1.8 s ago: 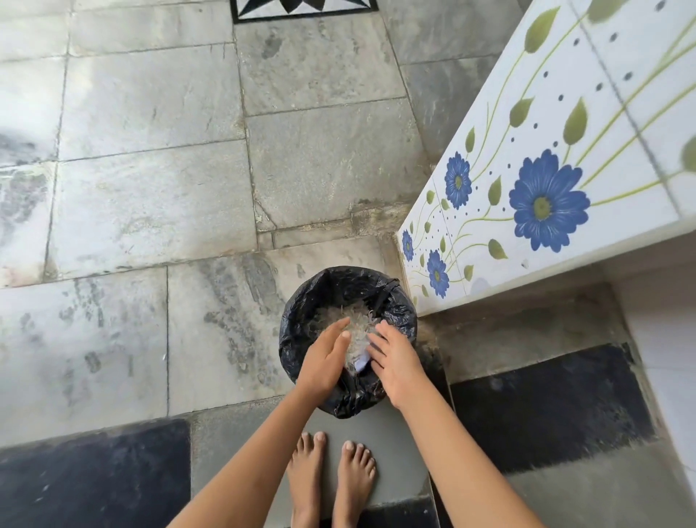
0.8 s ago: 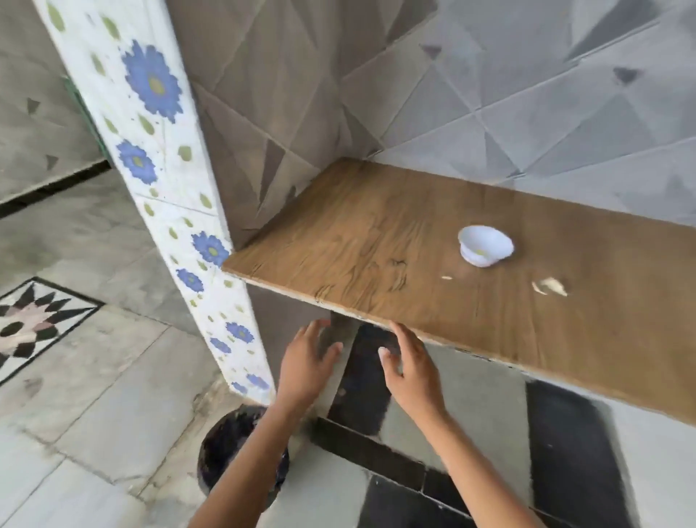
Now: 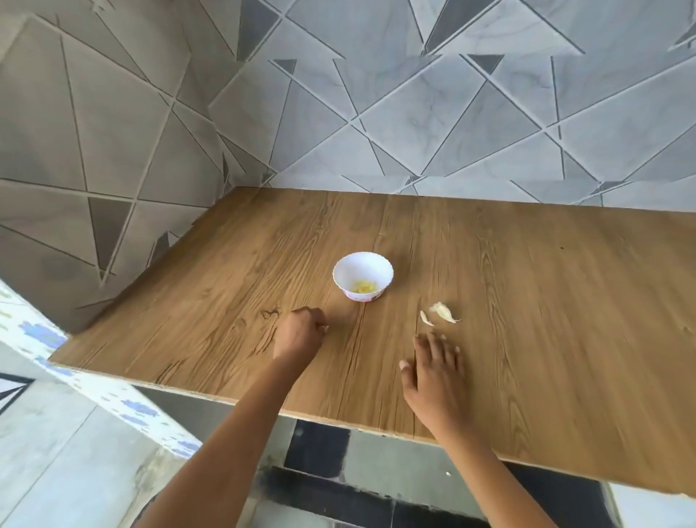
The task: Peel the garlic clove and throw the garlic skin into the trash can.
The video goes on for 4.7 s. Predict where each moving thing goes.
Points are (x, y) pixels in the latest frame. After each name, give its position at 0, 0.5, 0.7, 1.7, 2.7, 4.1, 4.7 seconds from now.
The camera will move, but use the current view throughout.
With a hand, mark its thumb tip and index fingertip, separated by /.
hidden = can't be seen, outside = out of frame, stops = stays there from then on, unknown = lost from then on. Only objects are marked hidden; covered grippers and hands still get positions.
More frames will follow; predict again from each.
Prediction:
slender garlic clove: (425, 319) (425, 319) (425, 319) (373, 357) (376, 351) (377, 346) (380, 344)
left hand: (316, 326)/(323, 327) (360, 276)/(364, 277) (380, 276)/(390, 275) (373, 357)/(378, 356) (374, 351)/(374, 350) (370, 342)/(372, 341) (375, 344)/(370, 337)
right hand: (408, 365)/(420, 358) (411, 350)/(419, 355) (406, 349)/(417, 350) (401, 364)/(408, 352) (381, 354)/(379, 358) (381, 354)/(378, 347) (388, 347)/(378, 352)

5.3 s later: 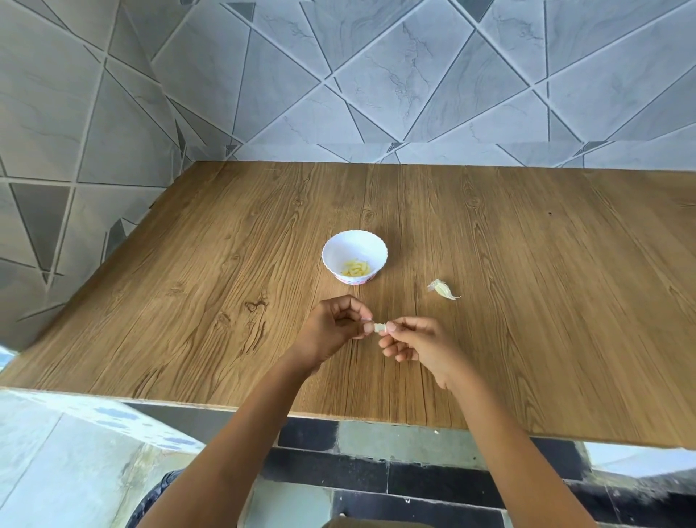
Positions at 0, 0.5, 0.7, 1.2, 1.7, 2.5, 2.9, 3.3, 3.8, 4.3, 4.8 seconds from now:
slender garlic clove: (380, 328) (377, 323) (377, 324) (377, 331) (373, 327) (386, 326) (391, 326) (392, 327) (380, 327) (323, 304) (322, 303)
left hand: (374, 328)/(372, 320) (372, 325)/(366, 318) (372, 324)/(369, 320) (369, 331)/(371, 324) (366, 327)/(365, 321) (355, 326)/(364, 322) (372, 328)/(376, 328) (353, 326)/(371, 328) (370, 328)/(374, 325) (314, 310)/(318, 305) (383, 335)/(390, 330)
right hand: (385, 328)/(379, 334) (386, 329)/(385, 325) (383, 331)/(379, 327) (385, 332)/(380, 333) (379, 335)/(392, 344) (392, 333)/(388, 328) (395, 334)/(393, 324) (397, 331)/(397, 327) (386, 331)/(381, 332) (398, 347)/(404, 329) (408, 345)/(409, 324)

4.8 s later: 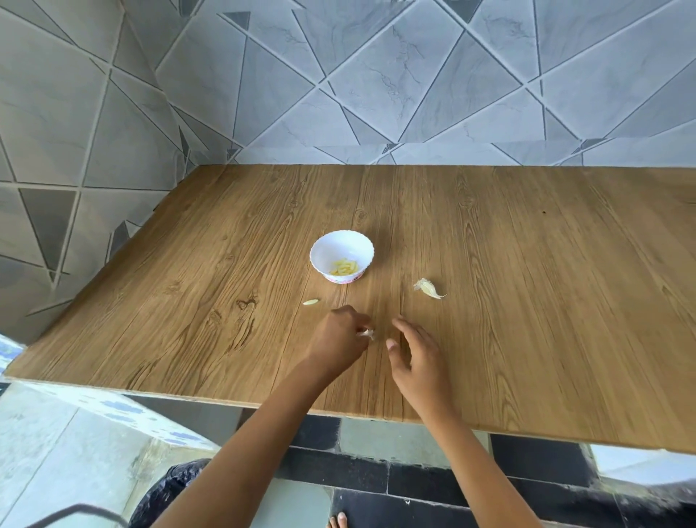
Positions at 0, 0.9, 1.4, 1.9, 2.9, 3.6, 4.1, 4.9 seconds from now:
papery garlic skin: (368, 333) (416, 343) (428, 345) (426, 347) (289, 367) (64, 515) hidden hidden
left hand: (366, 333)/(374, 328) (397, 332)/(413, 332) (357, 316)/(369, 315) (370, 323)/(371, 324) (225, 382)/(223, 367) outside outside/(146, 522) (164, 523)/(164, 518)
right hand: (390, 343)/(392, 322) (405, 320)/(407, 324) (422, 320)/(400, 314) (422, 321)/(399, 316) (289, 338)/(262, 346) (80, 490)/(52, 514) (163, 487)/(169, 505) (161, 487)/(153, 510)

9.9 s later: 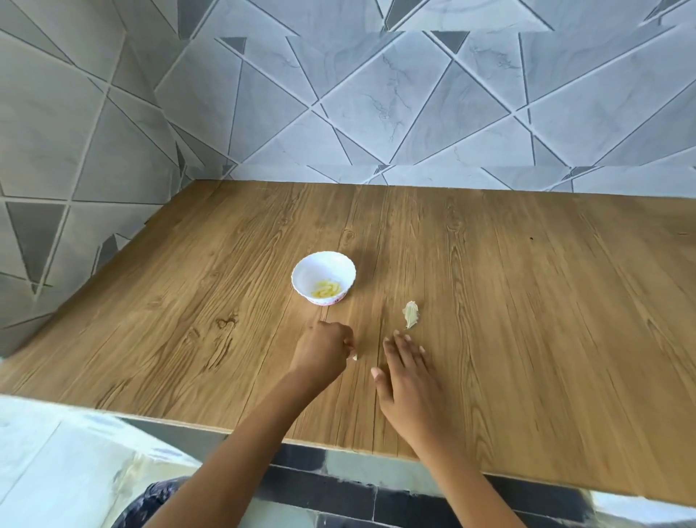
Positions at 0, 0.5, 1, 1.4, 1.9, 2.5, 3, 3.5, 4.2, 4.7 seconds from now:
pale garlic clove: (353, 356) (355, 356) (360, 353) (349, 354) (362, 342) (361, 345) (361, 353) (353, 356) (356, 349) (355, 348)
left hand: (345, 343)/(352, 345) (344, 345)/(351, 346) (352, 355)/(352, 356) (342, 350)/(341, 356) (341, 342)/(339, 349) (323, 342)/(348, 330) (348, 345)/(352, 347) (351, 353)/(351, 366) (352, 349)/(351, 353) (348, 351)/(346, 349)
right hand: (380, 356)/(387, 350) (378, 368)/(387, 354) (360, 356)/(359, 356) (355, 355)/(358, 371) (364, 349)/(359, 362) (363, 352)/(356, 358) (361, 356)/(359, 367) (378, 361)/(368, 364) (361, 348)/(354, 357) (357, 351)/(348, 358)

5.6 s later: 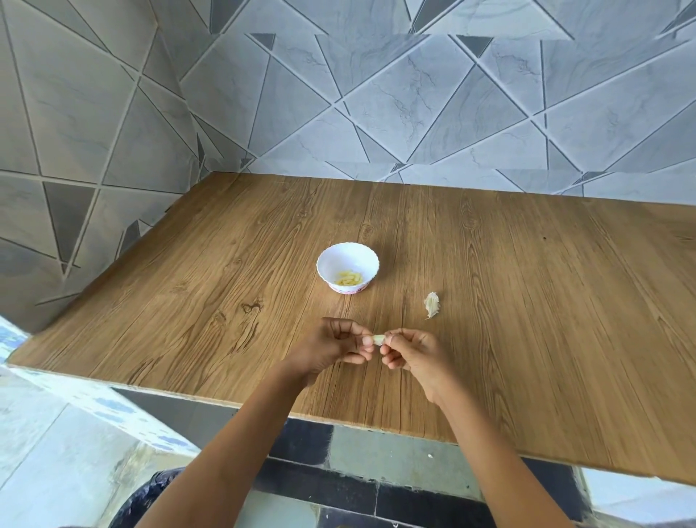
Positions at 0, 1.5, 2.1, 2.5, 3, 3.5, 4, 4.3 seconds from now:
left hand: (372, 342)/(375, 343) (357, 330)/(358, 331) (368, 336)/(372, 331) (371, 332)/(376, 331) (366, 326)/(365, 329) (375, 329)/(369, 334) (369, 329)/(370, 329) (368, 328)/(369, 336)
right hand: (384, 339)/(379, 344) (383, 338)/(383, 329) (377, 340)/(377, 333) (382, 331)/(374, 340) (383, 336)/(383, 327) (381, 338)/(387, 334) (381, 336)/(385, 333) (387, 336)/(387, 339)

